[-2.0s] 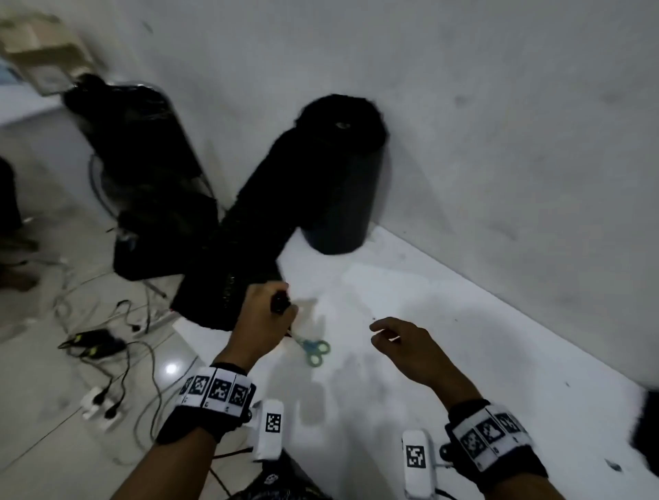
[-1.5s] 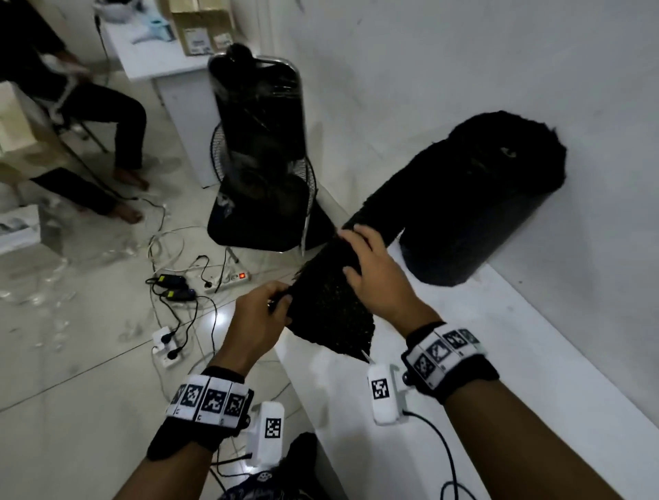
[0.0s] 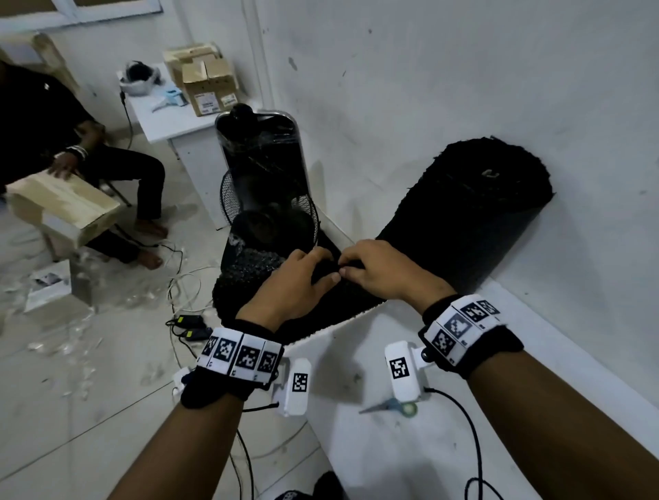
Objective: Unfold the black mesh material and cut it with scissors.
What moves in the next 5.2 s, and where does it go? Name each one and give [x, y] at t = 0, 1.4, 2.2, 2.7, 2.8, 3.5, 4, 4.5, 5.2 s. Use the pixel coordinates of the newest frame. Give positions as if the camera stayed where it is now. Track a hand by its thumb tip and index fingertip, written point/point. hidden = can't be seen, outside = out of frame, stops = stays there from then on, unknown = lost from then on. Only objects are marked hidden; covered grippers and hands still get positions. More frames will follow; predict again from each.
roll of black mesh: [453, 227] [440, 233] [441, 248] [442, 245] [442, 240] [434, 233] [427, 233] [436, 232] [441, 229]
left hand: [339, 276]/[332, 262] [237, 276]/[238, 290] [275, 312]/[277, 307] [299, 304]/[308, 288] [300, 289]/[308, 283] [322, 294]/[323, 287] [339, 296]/[347, 262] [347, 293]/[350, 270] [391, 333]/[394, 328]
right hand: [338, 270]/[336, 272] [352, 361]/[361, 345] [441, 363]/[456, 347] [456, 347]/[457, 334] [460, 339]/[460, 337] [458, 323]/[460, 329] [434, 322]/[434, 325] [459, 331]/[461, 334] [408, 369]/[410, 362]

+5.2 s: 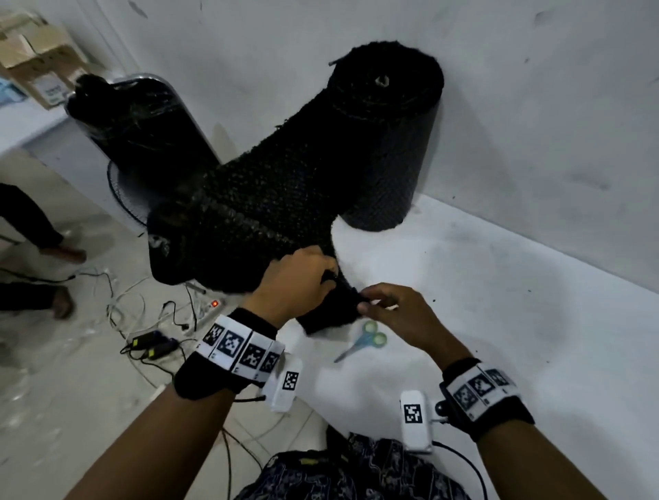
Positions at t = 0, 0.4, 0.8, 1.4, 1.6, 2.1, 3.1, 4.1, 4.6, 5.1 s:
blue-handled scissors: [364, 340] [362, 342] [380, 349] [358, 327] [352, 323] [351, 306] [358, 289] [351, 276] [357, 276] [350, 271]
roll of black mesh: [350, 155] [354, 151] [354, 150] [344, 147] [345, 147] [345, 144] [344, 141] [345, 139] [347, 139] [352, 139]
left hand: [333, 279]/[336, 273] [311, 280]/[316, 273] [317, 282]/[318, 271] [294, 243]/[292, 230] [298, 242]/[294, 230] [304, 245]/[298, 231] [302, 243]/[300, 227] [319, 254]/[310, 231] [325, 259]/[317, 236] [330, 258]/[323, 235]
right hand: [361, 306]/[360, 299] [376, 349]/[370, 337] [386, 364]/[398, 362] [356, 351]/[352, 333] [352, 345]/[346, 327] [355, 326]/[343, 310] [360, 313]/[347, 302] [354, 294]/[341, 285] [358, 296]/[345, 290] [350, 290]/[340, 284]

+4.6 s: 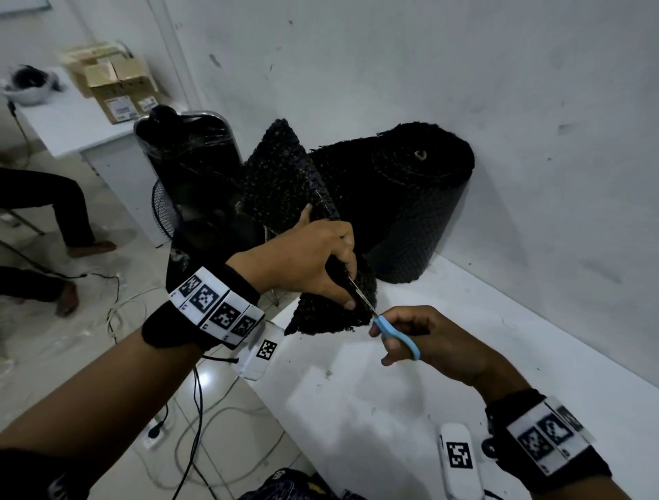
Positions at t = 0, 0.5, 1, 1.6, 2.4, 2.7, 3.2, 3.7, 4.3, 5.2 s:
blue-handled scissors: [383, 324] [379, 318] [385, 319] [391, 317] [401, 313] [396, 304] [401, 307] [403, 306] [405, 306] [404, 299]
left hand: [357, 303]/[352, 280] [360, 302]/[357, 281] [359, 303]/[365, 271] [367, 293]/[368, 281] [375, 295]/[379, 279] [380, 294]/[386, 273] [371, 290]/[373, 277] [376, 296]/[388, 259] [375, 291]/[375, 277] [379, 287]/[380, 275]
right hand: [381, 344]/[369, 335] [376, 336]/[366, 328] [383, 339]/[372, 331] [390, 334]/[377, 326] [399, 332]/[388, 321] [396, 326]/[382, 315] [405, 326]/[386, 316] [407, 327]/[389, 315] [404, 325]/[389, 321] [404, 319]/[390, 311]

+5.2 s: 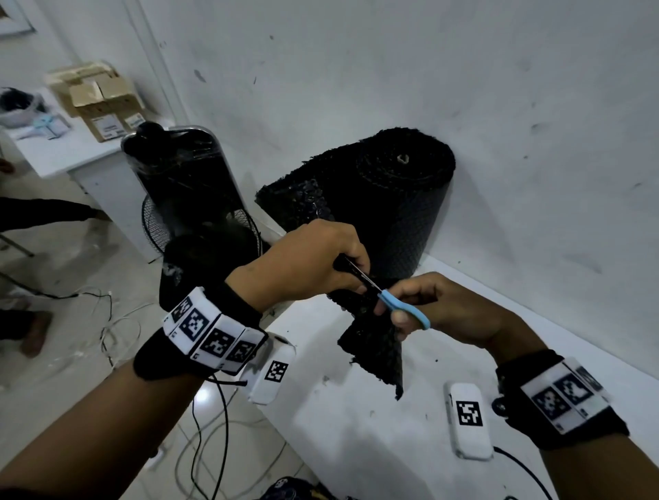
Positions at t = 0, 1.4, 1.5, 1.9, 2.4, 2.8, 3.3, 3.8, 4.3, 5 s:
blue-handled scissors: [389, 299] [394, 300] [392, 299] [386, 295] [394, 297] [393, 297] [389, 297] [394, 293] [400, 311] [404, 285]
left hand: [365, 289]/[366, 277] [350, 283]/[353, 262] [354, 286]/[354, 271] [361, 289]/[362, 276] [357, 290]/[361, 253] [358, 282]/[355, 265] [366, 294]/[360, 274] [369, 292]/[361, 287] [368, 294]/[360, 302] [358, 293]/[350, 301]
right hand: [391, 318]/[377, 311] [398, 318]/[383, 314] [393, 316]/[378, 311] [389, 310]/[373, 308] [399, 319]/[383, 313] [394, 315]/[379, 311] [397, 307]/[369, 314] [400, 307]/[371, 307] [406, 323]/[380, 325] [394, 309]/[388, 293]

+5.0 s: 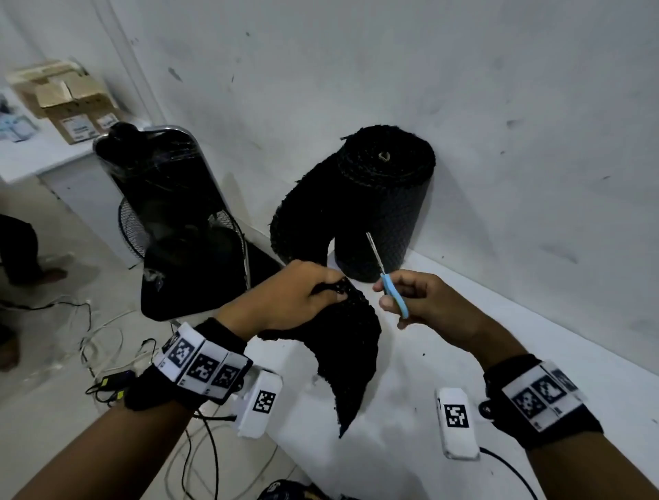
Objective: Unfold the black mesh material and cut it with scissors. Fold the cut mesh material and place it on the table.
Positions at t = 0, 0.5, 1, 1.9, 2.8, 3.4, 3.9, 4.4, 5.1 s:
blue-handled scissors: [388, 282] [353, 330] [348, 360] [363, 373] [363, 373] [363, 373] [363, 373] [363, 373] hidden
cut piece of black mesh: [345, 340] [304, 321] [263, 345] [342, 445] outside outside outside outside outside
left hand: [343, 292]/[336, 300] [291, 313]/[302, 313] [228, 351]/[244, 326] [332, 428]/[347, 415] [650, 431]/[603, 391] [596, 458]/[600, 395] [622, 364]/[619, 364] [602, 392]/[623, 363] outside
right hand: [379, 306]/[374, 291] [348, 348]/[351, 325] [360, 375]/[360, 363] [386, 411]/[378, 399] outside outside outside outside outside

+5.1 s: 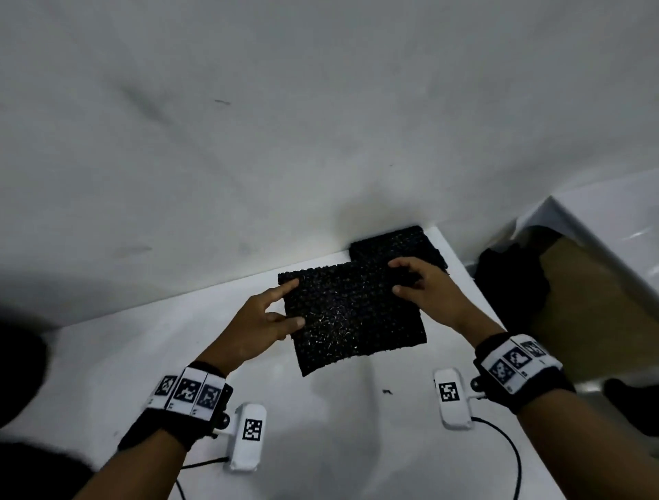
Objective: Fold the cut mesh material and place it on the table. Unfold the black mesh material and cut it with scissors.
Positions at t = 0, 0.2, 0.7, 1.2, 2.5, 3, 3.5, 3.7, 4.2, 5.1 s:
roll of black mesh: [19, 376] [19, 376] [19, 376] [19, 376] [19, 376] [19, 376] [19, 376] [19, 376] [19, 376] outside
cut piece of black mesh: [352, 314] [391, 277] [392, 267] [394, 261] [391, 262] [388, 264] [391, 260] [391, 260] [391, 260] hidden
left hand: [304, 320]/[301, 277] [350, 287]/[347, 253] [373, 266]/[358, 254] [394, 268]/[380, 255] [392, 270]/[369, 245] [387, 276]/[364, 250] [379, 264]/[358, 243] [339, 270]/[319, 249] [63, 431]/[45, 421] outside
right hand: [394, 289]/[388, 268] [425, 255]/[419, 236] [418, 257]/[415, 240] [409, 239]/[405, 227] [401, 243]/[414, 232] [398, 244]/[411, 234] [393, 243]/[404, 234] [359, 257]/[363, 251] [161, 393]/[159, 384] outside

